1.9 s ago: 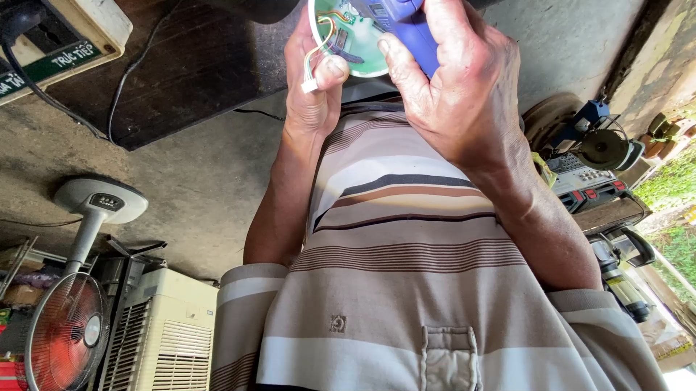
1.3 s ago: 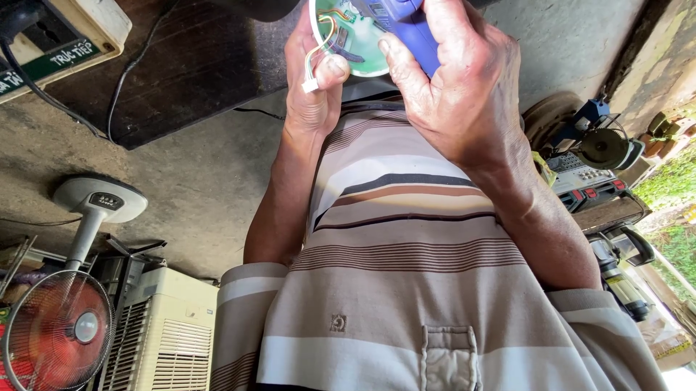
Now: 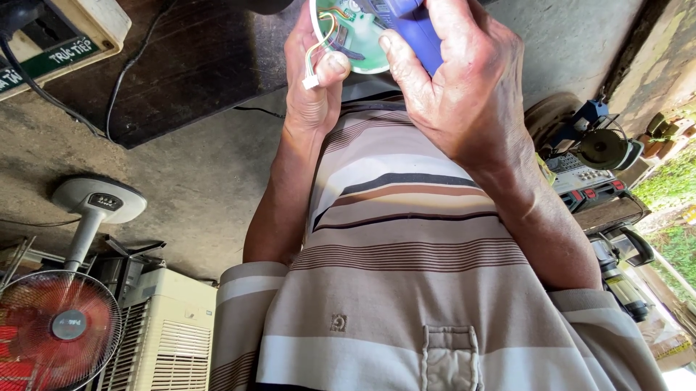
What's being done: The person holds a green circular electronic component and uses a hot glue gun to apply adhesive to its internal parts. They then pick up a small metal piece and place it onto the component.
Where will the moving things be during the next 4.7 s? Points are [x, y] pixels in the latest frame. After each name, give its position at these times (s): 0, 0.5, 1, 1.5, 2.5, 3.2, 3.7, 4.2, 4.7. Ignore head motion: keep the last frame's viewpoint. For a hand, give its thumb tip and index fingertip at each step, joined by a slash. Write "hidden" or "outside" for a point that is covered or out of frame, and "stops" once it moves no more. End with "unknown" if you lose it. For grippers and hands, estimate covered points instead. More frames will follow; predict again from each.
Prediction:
blue hot glue gun: [409, 20] [410, 21] [411, 21] [412, 23] [413, 21] [422, 14] [417, 11] [578, 14] outside
left hand: [349, 58]/outside [350, 59]/outside [350, 59]/outside [351, 60]/outside [349, 61]/outside [349, 64]/outside [331, 60]/[340, 7] [330, 68]/[332, 1] [326, 82]/[327, 1]
right hand: [392, 36]/[418, 13] [394, 38]/[416, 11] [394, 36]/[415, 11] [392, 38]/[413, 14] [391, 36]/[416, 8] [399, 23]/[427, 3] [411, 47]/outside [602, 29]/[540, 28] outside

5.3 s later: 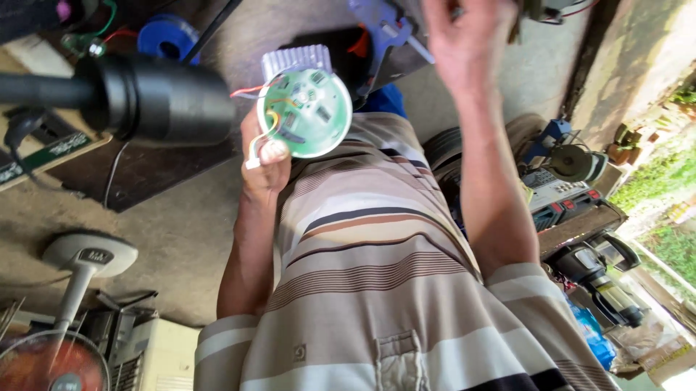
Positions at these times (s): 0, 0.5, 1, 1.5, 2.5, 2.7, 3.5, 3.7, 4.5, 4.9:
green circular electronic component: [304, 111] [298, 111] [312, 110] [313, 104] [316, 103] [314, 101] [308, 103] [304, 104] stops
metal tweezers: hidden outside hidden hidden [315, 90] [306, 90] [306, 99] stops
left hand: [287, 148]/[290, 82] [283, 145]/[282, 87] [294, 148]/[291, 82] [270, 158]/[265, 92] [287, 151]/[274, 88] [295, 145]/[267, 89] [293, 138]/[270, 82] [293, 139]/[271, 80] [290, 138]/[269, 81] [290, 138]/[273, 85]
right hand: outside/[439, 5] outside outside outside [357, 85]/[327, 92] [317, 92]/[319, 85] [325, 98]/[340, 114] [317, 103]/[330, 111] stops

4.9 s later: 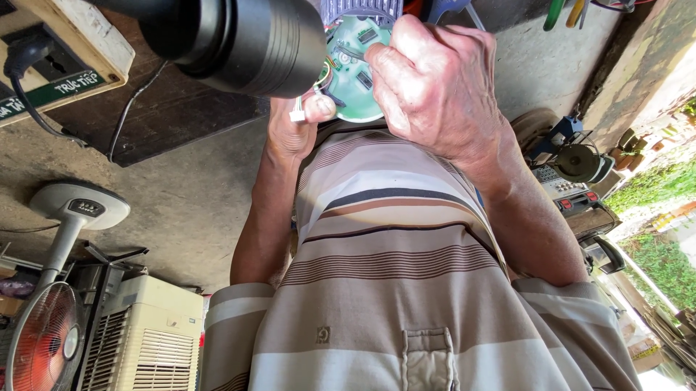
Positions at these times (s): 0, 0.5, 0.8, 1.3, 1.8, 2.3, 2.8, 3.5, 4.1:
left hand: [336, 102]/[323, 39] [335, 102]/[322, 44] [336, 104]/[320, 47] [337, 102]/[322, 47] [336, 103]/[320, 48] [337, 106]/[317, 52] [337, 104]/[324, 50] [336, 106]/[317, 49] [337, 101]/[323, 42]
right hand: [379, 61]/[394, 74] [378, 57]/[394, 74] [379, 59]/[396, 76] [380, 54]/[393, 69] [382, 51]/[392, 70] [383, 51]/[388, 57] [384, 49]/[384, 54] [377, 56]/[390, 69] [384, 51]/[396, 71]

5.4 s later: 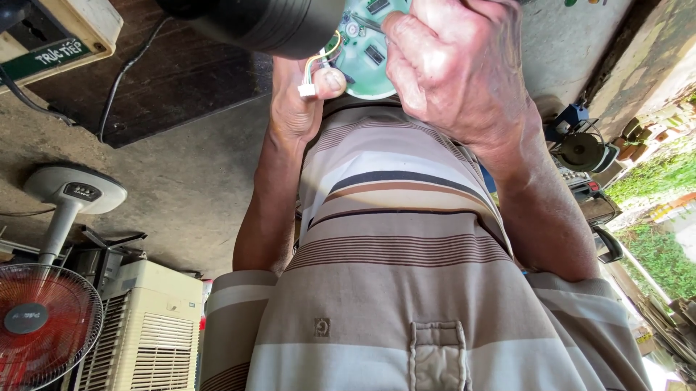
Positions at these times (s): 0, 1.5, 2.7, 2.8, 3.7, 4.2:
green circular electronic component: [364, 42] [364, 40] [365, 43] [364, 42] [362, 45] [363, 61]
metal tweezers: [376, 27] [377, 25] [379, 27] [379, 26] [628, 91] outside
left hand: [346, 81]/[320, 2] [343, 77]/[329, 5] [347, 78]/[329, 8] [346, 81]/[324, 9] [304, 84]/[310, 25] [322, 105]/[333, 57]
right hand: [396, 24]/[408, 45] [394, 24]/[410, 48] [398, 26]/[412, 52] [397, 25]/[412, 49] [626, 99]/[622, 88] outside

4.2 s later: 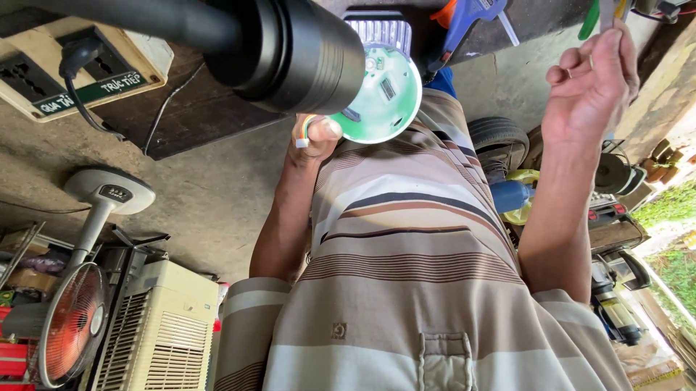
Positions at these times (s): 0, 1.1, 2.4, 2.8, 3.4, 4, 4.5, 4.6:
green circular electronic component: [377, 90] [392, 85] [400, 81] [396, 76] [394, 76] [388, 86] [382, 85] [382, 85]
left hand: [338, 129]/[349, 86] [305, 142]/[299, 103] [360, 132]/[346, 98] [336, 127]/[355, 125] [350, 122]/[334, 42] [356, 113]/[332, 33] [356, 110]/[342, 49] [356, 110]/[346, 55]
right hand: [605, 33]/[598, 33] outside/[548, 6] unknown

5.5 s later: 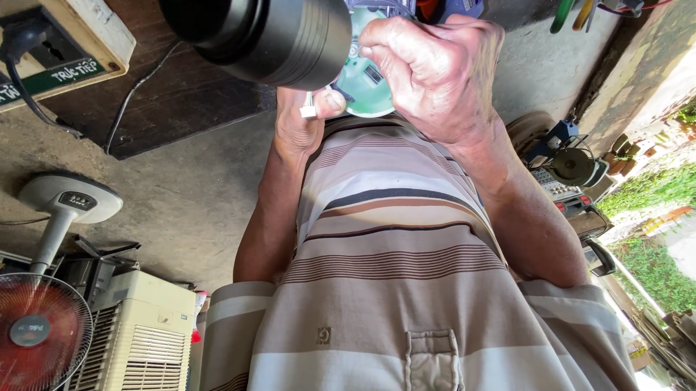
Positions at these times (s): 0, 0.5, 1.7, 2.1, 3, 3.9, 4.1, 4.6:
metal tweezers: hidden hidden hidden hidden hidden [487, 87] [625, 80] [563, 31]
left hand: [344, 98]/[333, 43] [341, 95]/[332, 48] [335, 101]/[332, 57] [338, 97]/[327, 47] [334, 96]/[317, 36] [320, 105]/[307, 58] [327, 107]/[316, 52] [331, 118]/[331, 78]
right hand: [366, 38]/[372, 43] [363, 38]/[366, 45] [374, 32]/[374, 45] [376, 36]/[378, 43] [378, 34]/[373, 44] [575, 35]/[549, 41] [669, 15]/[644, 34] [565, 25]/[562, 5]

